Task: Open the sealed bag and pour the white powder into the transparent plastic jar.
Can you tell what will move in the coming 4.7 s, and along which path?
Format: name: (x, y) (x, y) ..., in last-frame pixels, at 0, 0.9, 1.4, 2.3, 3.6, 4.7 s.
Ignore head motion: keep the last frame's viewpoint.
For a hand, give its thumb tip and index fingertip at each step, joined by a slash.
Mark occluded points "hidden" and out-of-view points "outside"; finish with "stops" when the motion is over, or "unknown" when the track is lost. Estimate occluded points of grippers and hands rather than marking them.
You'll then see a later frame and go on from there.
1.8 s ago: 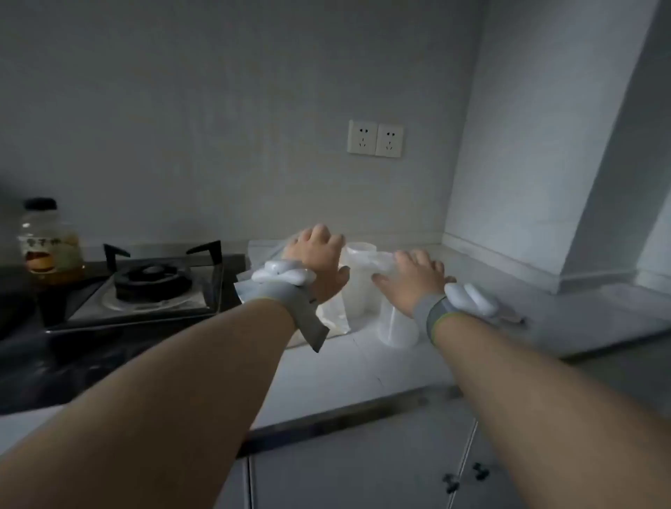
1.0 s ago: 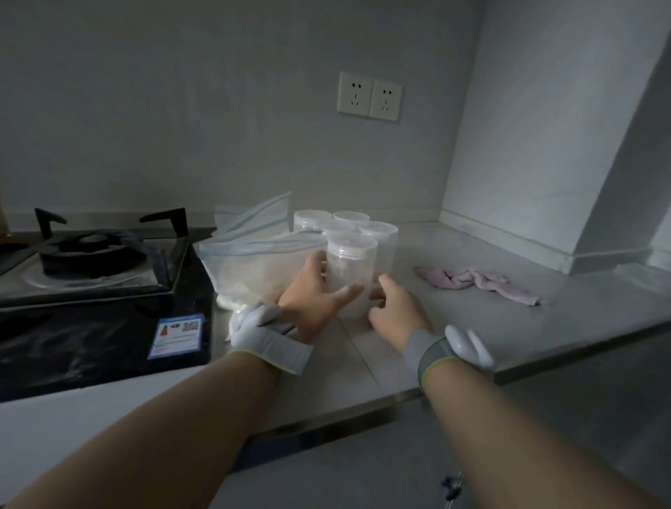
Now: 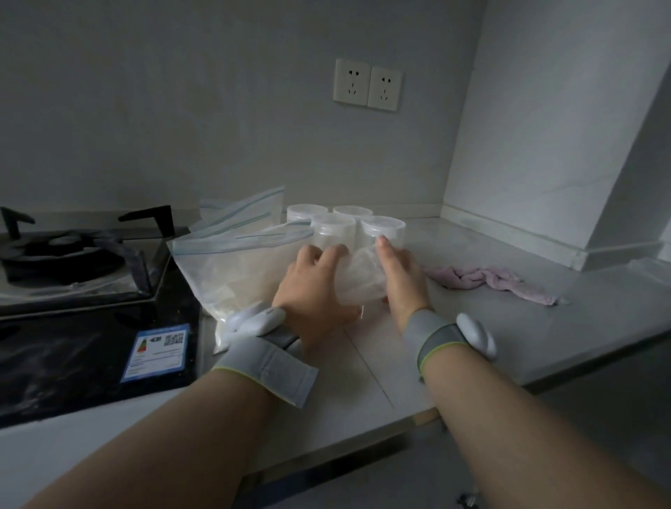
clear plastic jar lid: (386, 268) (396, 273) (395, 269) (401, 263) (397, 291) (408, 305)
left hand: (361, 306)/(344, 246) (369, 311)/(338, 260) (372, 311)/(339, 259) (372, 307)/(337, 260) (358, 292)/(320, 255) (271, 293)/(260, 246)
right hand: (370, 229)/(367, 259) (383, 235)/(374, 266) (381, 242)/(390, 256) (392, 241)/(393, 252) (407, 282)/(410, 283) (314, 312)/(329, 293)

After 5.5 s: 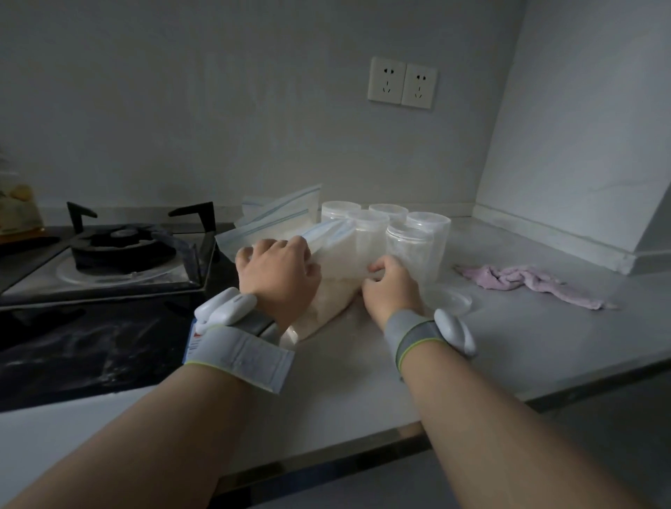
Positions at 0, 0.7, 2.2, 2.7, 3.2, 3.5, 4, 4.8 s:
zip bag of white powder: (325, 278) (325, 295) (338, 294) (338, 294) (337, 292) (342, 291) (338, 286) (348, 273)
left hand: (314, 253)/(305, 251) (338, 248)/(336, 250) (339, 262)/(341, 265) (334, 259)/(337, 264) (311, 254)/(313, 257) (289, 241)/(295, 244) (300, 234)/(300, 239) (303, 258)/(317, 244)
right hand: (369, 275)/(364, 265) (343, 253)/(352, 259) (353, 256)/(355, 269) (352, 256)/(354, 271) (359, 253)/(359, 267) (385, 248)/(384, 258) (325, 260)/(345, 249) (366, 258)/(372, 265)

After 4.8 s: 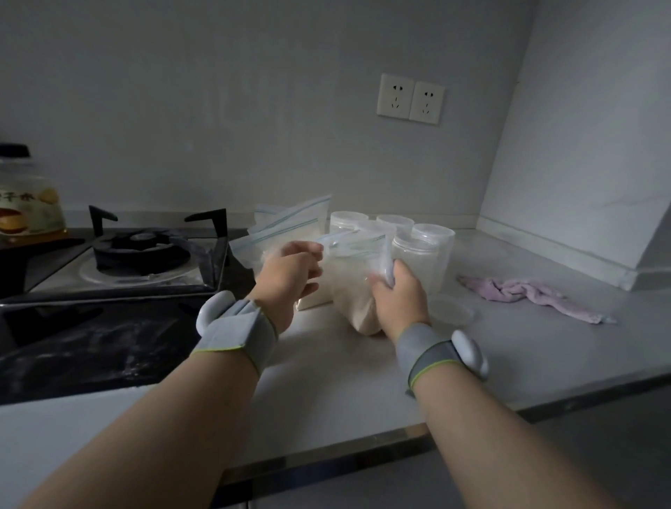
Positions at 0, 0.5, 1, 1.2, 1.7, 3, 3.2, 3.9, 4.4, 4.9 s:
zip bag of white powder: (355, 281) (354, 272) (330, 248) (329, 253) (318, 257) (314, 269) (306, 276) (342, 277) (341, 250) (330, 243)
left hand: (312, 265)/(326, 252) (317, 248)/(368, 270) (308, 224)/(323, 233) (315, 245)/(292, 238) (292, 236)/(256, 238) (266, 238)/(270, 233) (261, 246)/(265, 234) (321, 237)/(333, 247) (331, 242)/(340, 255) (308, 241)/(317, 251)
right hand: (372, 267)/(378, 274) (369, 247)/(363, 253) (351, 267)/(363, 253) (364, 272)/(351, 263) (370, 248)/(349, 241) (345, 258)/(361, 248) (300, 306)/(326, 253) (352, 276)/(352, 274) (353, 254)/(379, 241) (371, 245)/(371, 271)

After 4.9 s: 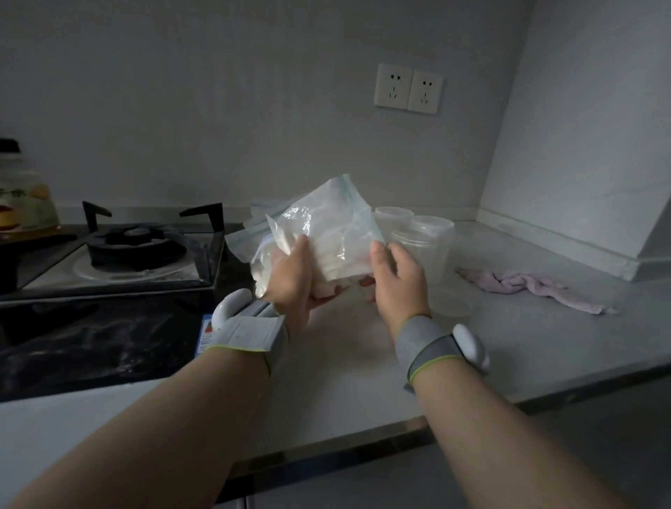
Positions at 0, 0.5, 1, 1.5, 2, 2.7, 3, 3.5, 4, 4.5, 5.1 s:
transparent plastic jar: (418, 255) (408, 264) (365, 279) (362, 270) stops
zip bag of white powder: (327, 236) (317, 234) (286, 204) (306, 165) (329, 179) (348, 183) (356, 185) (347, 197) (357, 200) (359, 200) (358, 187)
left hand: (304, 234)/(314, 245) (282, 236)/(279, 245) (258, 219)/(268, 222) (266, 154)/(266, 164) (295, 157)/(301, 170) (316, 148)/(321, 157) (325, 152)/(330, 147) (307, 164)/(324, 170) (353, 212)/(341, 190) (343, 265)/(344, 240) (346, 225)/(349, 191)
right hand: (368, 237)/(369, 263) (395, 246)/(410, 233) (372, 242)/(376, 231) (381, 183)/(379, 194) (357, 181)/(367, 180) (361, 191)/(354, 205) (353, 192)/(358, 206) (358, 203)/(363, 214) (371, 207)/(374, 216) (373, 207)/(373, 215) (369, 190)/(369, 205)

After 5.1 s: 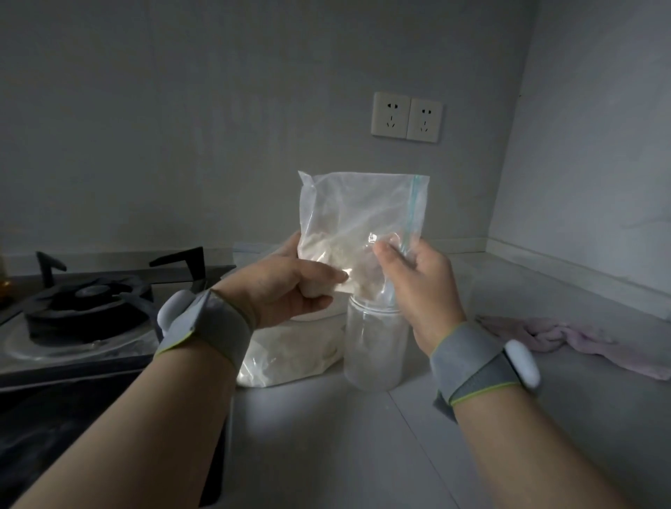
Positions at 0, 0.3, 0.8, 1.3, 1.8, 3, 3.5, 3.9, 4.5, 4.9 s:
zip bag of white powder: (360, 233) (345, 225) (346, 221) (349, 213) (351, 213) (359, 204) (362, 205) (357, 206) (359, 204) (357, 209)
left hand: (346, 282)/(347, 237) (334, 274)/(338, 239) (322, 270)/(331, 242) (321, 251)/(329, 225) (318, 239)/(317, 212) (315, 219)/(310, 196) (319, 220)/(315, 200) (319, 222)/(315, 201) (319, 220)/(314, 199) (321, 254)/(328, 217)
right hand: (372, 236)/(373, 253) (376, 240)/(384, 263) (380, 234)/(369, 246) (378, 239)/(380, 264) (379, 238)/(383, 263) (382, 240)/(383, 264) (383, 240)/(382, 262) (375, 247)/(373, 261) (375, 243)/(377, 262) (381, 243)/(384, 266)

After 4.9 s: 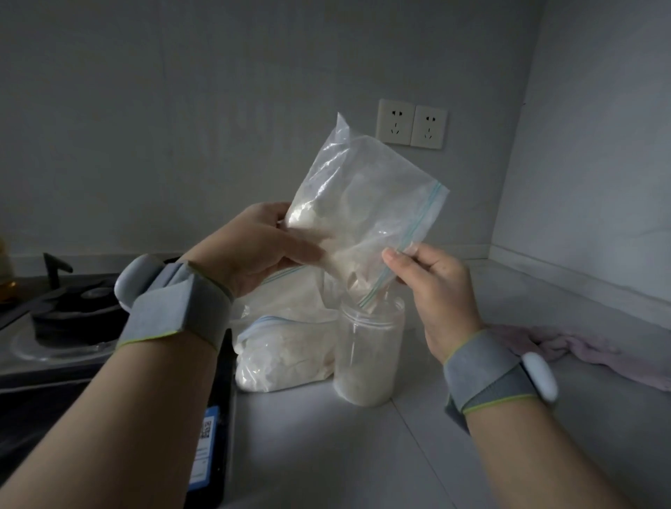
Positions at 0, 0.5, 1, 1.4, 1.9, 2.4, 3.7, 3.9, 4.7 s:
left hand: (325, 260)/(333, 223) (324, 237)/(332, 221) (321, 268)/(333, 224) (321, 272)/(332, 248) (323, 265)/(336, 245) (322, 264)/(335, 243) (317, 247)/(333, 233) (319, 245)/(333, 230) (324, 237)/(337, 222)
right hand: (385, 249)/(387, 272) (384, 248)/(378, 265) (379, 248)/(381, 271) (378, 250)/(385, 268) (383, 249)/(386, 270) (394, 243)/(404, 275) (381, 250)/(388, 276) stops

